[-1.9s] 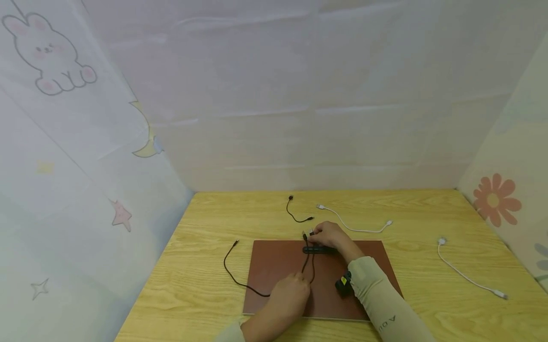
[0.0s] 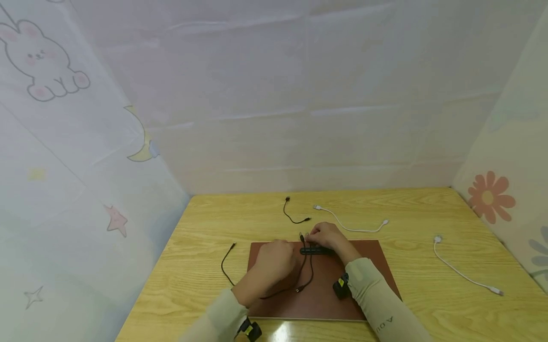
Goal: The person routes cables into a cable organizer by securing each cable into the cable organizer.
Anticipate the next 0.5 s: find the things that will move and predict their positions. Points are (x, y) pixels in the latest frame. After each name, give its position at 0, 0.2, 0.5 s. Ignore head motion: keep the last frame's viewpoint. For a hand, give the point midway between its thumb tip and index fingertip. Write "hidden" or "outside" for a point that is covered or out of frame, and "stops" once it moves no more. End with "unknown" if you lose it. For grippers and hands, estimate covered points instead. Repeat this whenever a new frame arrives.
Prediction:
left hand: (296, 258) (297, 242) (297, 224)

